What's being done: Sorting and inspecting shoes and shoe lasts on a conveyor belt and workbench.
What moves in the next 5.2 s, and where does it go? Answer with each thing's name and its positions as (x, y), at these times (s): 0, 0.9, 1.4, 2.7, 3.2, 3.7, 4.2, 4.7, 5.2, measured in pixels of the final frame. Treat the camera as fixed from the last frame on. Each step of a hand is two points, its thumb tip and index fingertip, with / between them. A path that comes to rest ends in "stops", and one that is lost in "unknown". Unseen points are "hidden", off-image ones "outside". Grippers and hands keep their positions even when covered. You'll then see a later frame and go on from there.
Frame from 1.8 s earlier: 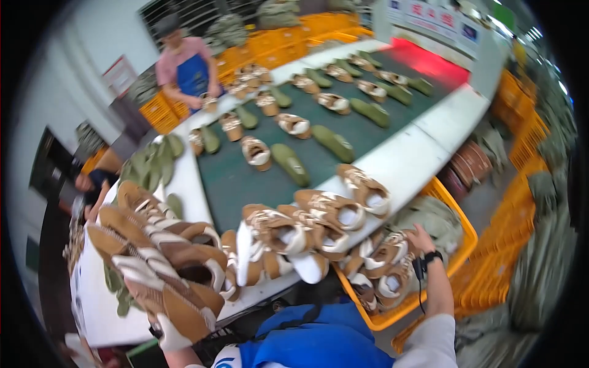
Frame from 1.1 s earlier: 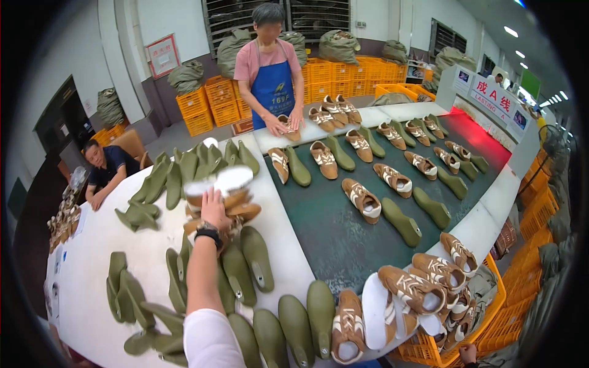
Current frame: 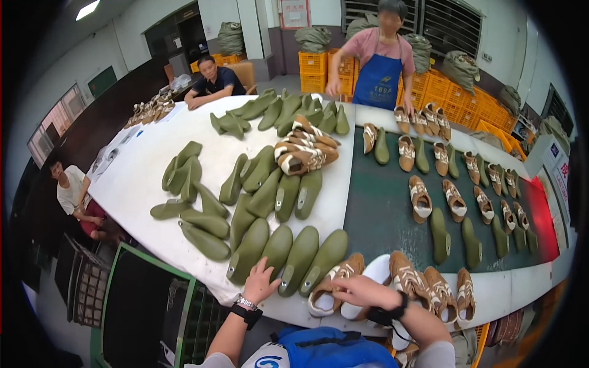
green shoe last: (325, 260) (363, 225) (386, 210) (406, 215) stops
brown sneaker upper: (407, 276) (407, 276) (407, 276) (403, 293) (395, 298) (390, 282) (376, 232) (381, 215) (386, 190)
left hand: (278, 279)/(272, 265) (264, 277)/(256, 258) (264, 280)/(254, 261) (381, 291)/(398, 279) (373, 291)/(378, 284) (375, 275)/(387, 270) (351, 247)/(360, 226) (283, 291)/(276, 269) (288, 285)/(280, 264)
right hand: (337, 294)/(331, 281) (375, 223)/(374, 225) (383, 236)/(382, 234) (398, 308)/(412, 302) (411, 309)/(419, 302) (385, 308)/(395, 294) (365, 281)/(373, 269) (383, 227)/(385, 215) (387, 214)/(387, 203)

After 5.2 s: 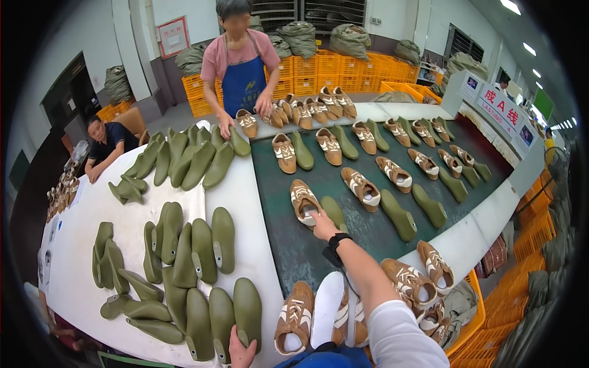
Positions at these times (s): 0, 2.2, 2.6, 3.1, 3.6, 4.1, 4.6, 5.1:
brown sneaker upper: (306, 202) (318, 195) stops
green shoe last: (248, 311) (248, 311) (248, 311) (247, 306) (285, 239) (292, 243) stops
brown sneaker upper: hidden (368, 299) (319, 306) (361, 300) (384, 312) (398, 301) (378, 305) (378, 305)
left hand: (254, 341)/(235, 326) (343, 331)/(347, 318) (303, 331)/(295, 324) (247, 325)/(226, 308) (287, 257)/(283, 237) (281, 277)/(278, 257) (279, 327)/(281, 305) (275, 328)/(277, 305)
right hand: (317, 226)/(313, 215) (371, 344)/(372, 312) (338, 327)/(343, 293) (374, 316)/(374, 295) (390, 336)/(397, 313) (400, 325)/(411, 302) (428, 316)/(432, 312) (429, 334)/(438, 320)

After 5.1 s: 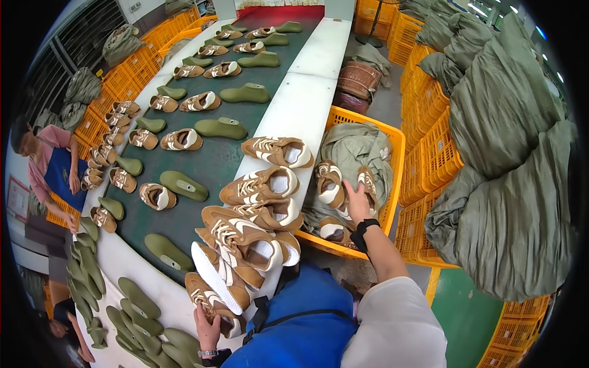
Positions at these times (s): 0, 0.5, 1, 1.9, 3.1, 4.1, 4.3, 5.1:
pair of brown sneaker uppers: (347, 187) (353, 182) (278, 125) (275, 152) stops
brown sneaker upper: hidden hidden hidden (350, 205) (372, 141) (205, 261) (183, 270) (159, 330)
brown sneaker upper: (337, 234) (337, 234) (337, 234) (334, 232) (370, 167) (205, 288) hidden hidden
left hand: (218, 318)/(199, 303) (219, 318)/(200, 303) (221, 316)/(201, 303) (221, 319)/(201, 305) (207, 316)/(194, 303) (200, 314)/(206, 307) (200, 321)/(170, 319) (163, 333)/(153, 322)
right hand: (354, 198)/(346, 181) (359, 205)/(356, 201) (309, 157)/(304, 156) (330, 234)/(333, 218) (396, 156)/(394, 154) (242, 255)/(234, 255) (216, 270)/(211, 271) (179, 323)/(153, 315)

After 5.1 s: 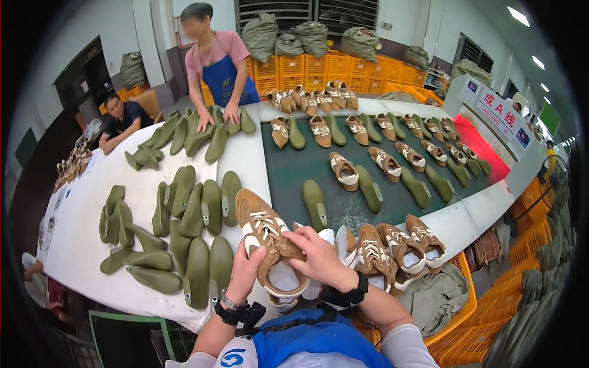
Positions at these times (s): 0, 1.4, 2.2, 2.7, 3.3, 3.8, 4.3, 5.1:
green shoe last: (221, 267) (221, 267) (221, 267) hidden hidden (240, 265) (280, 193) (283, 204)
brown sneaker upper: (270, 244) (302, 196) (296, 171) (313, 170) stops
left hand: (264, 247)/(259, 232) (224, 285)/(209, 269) (224, 280)/(214, 268) (220, 279)/(207, 266) (223, 286)/(212, 273) (231, 281)/(222, 264) (273, 195)/(269, 186) (285, 220)/(279, 206)
right hand: (291, 259)/(286, 233) (317, 222)/(323, 208) (305, 191)/(303, 187) (358, 331)/(360, 332) outside outside outside/(340, 366) outside

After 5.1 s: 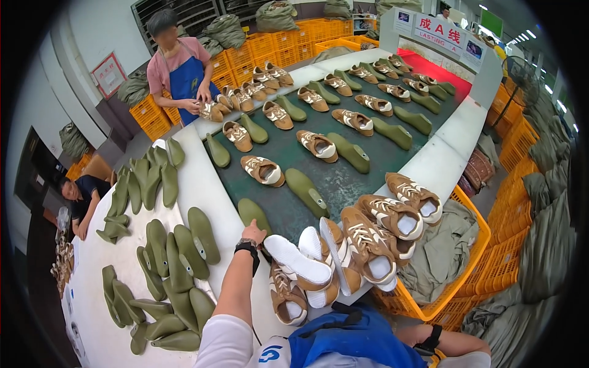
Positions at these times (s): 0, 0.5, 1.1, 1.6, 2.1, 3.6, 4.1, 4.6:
green shoe last: (203, 308) (203, 308) (203, 308) (203, 308) (203, 308) (203, 308) (203, 308) (266, 279)
green shoe last: (181, 304) (181, 304) (181, 304) (181, 304) (181, 304) (183, 300) (217, 319) (225, 290)
brown sneaker upper: (298, 262) (298, 262) (293, 241) (285, 268) (286, 265) (279, 291) stops
left hand: (265, 231)/(253, 219) (268, 239)/(257, 218) (306, 282)/(297, 263) (295, 300)/(264, 274) (269, 282)/(266, 271) (202, 320)/(190, 320) (197, 289)/(190, 286) (269, 298)/(252, 287)
right hand: (403, 358)/(396, 352) (393, 356)/(394, 349) (372, 295)/(362, 289) (311, 280)/(302, 261) (312, 277)/(308, 260) (300, 305)/(303, 292) (302, 306)/(306, 293) (304, 301)/(307, 288)

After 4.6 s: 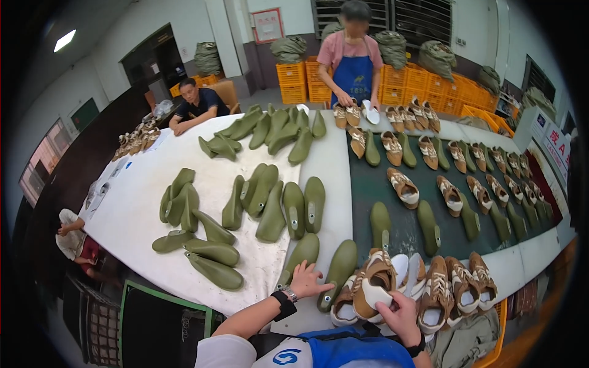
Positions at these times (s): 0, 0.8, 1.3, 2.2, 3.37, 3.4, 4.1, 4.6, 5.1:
green shoe last: (380, 226) (380, 226) (380, 226) (391, 219) (393, 230) stops
green shoe last: (338, 273) (315, 284) (315, 280) (315, 280) (327, 291) stops
green shoe last: (271, 213) (271, 213) (271, 213) (271, 213) (271, 213) (271, 213) (271, 213) (272, 224) (279, 267)
green shoe last: (294, 210) (294, 210) (294, 210) (294, 210) (294, 210) (294, 210) (312, 199) (305, 200) (305, 200)
green shoe last: (314, 204) (314, 204) (314, 204) (314, 204) (314, 204) (314, 204) (331, 197) (325, 197) (325, 197)
brown sneaker upper: (375, 285) (400, 238) (365, 196) (375, 189) stops
left hand: (330, 289)/(321, 272) (302, 295)/(290, 275) (297, 290)/(291, 275) (296, 284)/(291, 272) (300, 256)/(296, 232) (299, 248)/(294, 224) (319, 214)/(308, 200) (280, 248)/(266, 227) (265, 222)/(255, 200)
right hand: (376, 306)/(385, 298) (401, 262)/(408, 245) (364, 210)/(366, 205) (375, 238)/(376, 230) (311, 315)/(317, 294) (310, 315)/(315, 295) (316, 312)/(322, 295) unknown

